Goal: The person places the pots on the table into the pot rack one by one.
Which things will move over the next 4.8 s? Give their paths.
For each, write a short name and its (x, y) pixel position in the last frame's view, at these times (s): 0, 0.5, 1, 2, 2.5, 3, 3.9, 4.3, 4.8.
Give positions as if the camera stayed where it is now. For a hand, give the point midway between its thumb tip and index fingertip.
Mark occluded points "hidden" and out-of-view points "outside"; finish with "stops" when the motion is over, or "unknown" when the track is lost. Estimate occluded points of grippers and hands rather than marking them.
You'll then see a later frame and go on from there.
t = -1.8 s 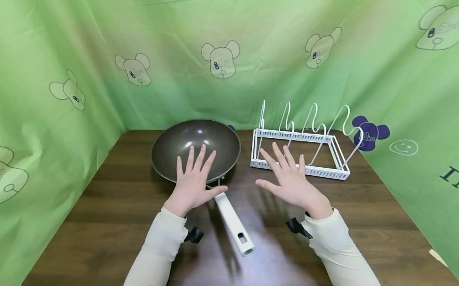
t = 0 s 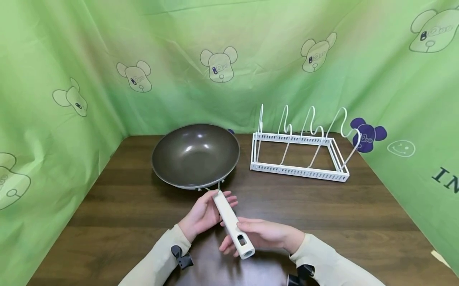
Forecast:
white wok with dark interior: (196, 156) (196, 156) (196, 156) (183, 147) (184, 137) (185, 125) (187, 103) (184, 97) (182, 90)
left hand: (238, 191) (239, 191) (231, 193) (230, 191) (233, 183) (236, 171) (239, 155) (239, 152) (241, 152)
right hand: (241, 227) (238, 229) (236, 230) (240, 232) (245, 221) (248, 209) (252, 194) (252, 191) (244, 189)

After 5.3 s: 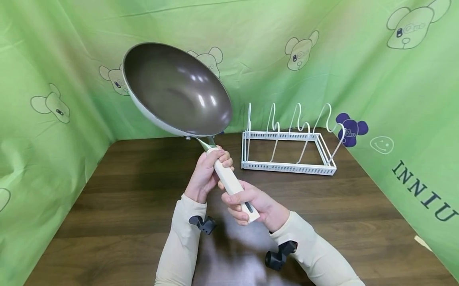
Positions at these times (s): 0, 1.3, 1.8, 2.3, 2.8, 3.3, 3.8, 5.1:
white wok with dark interior: (177, 91) (179, 85) (180, 82) (196, 85) (210, 82) (220, 80) (230, 76) (270, 81)
left hand: (235, 154) (241, 156) (245, 162) (260, 169) (270, 172) (277, 173) (285, 172) (301, 172)
right hand: (236, 195) (249, 192) (256, 200) (267, 206) (277, 209) (284, 209) (290, 211) (310, 214)

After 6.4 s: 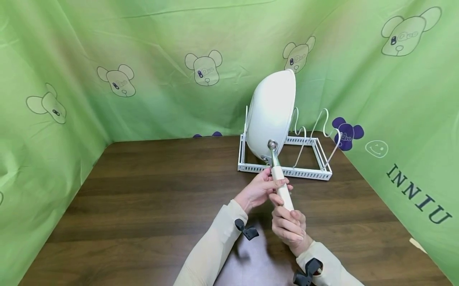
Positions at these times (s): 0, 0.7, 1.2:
right hand: (302, 209) (298, 215) (294, 218)

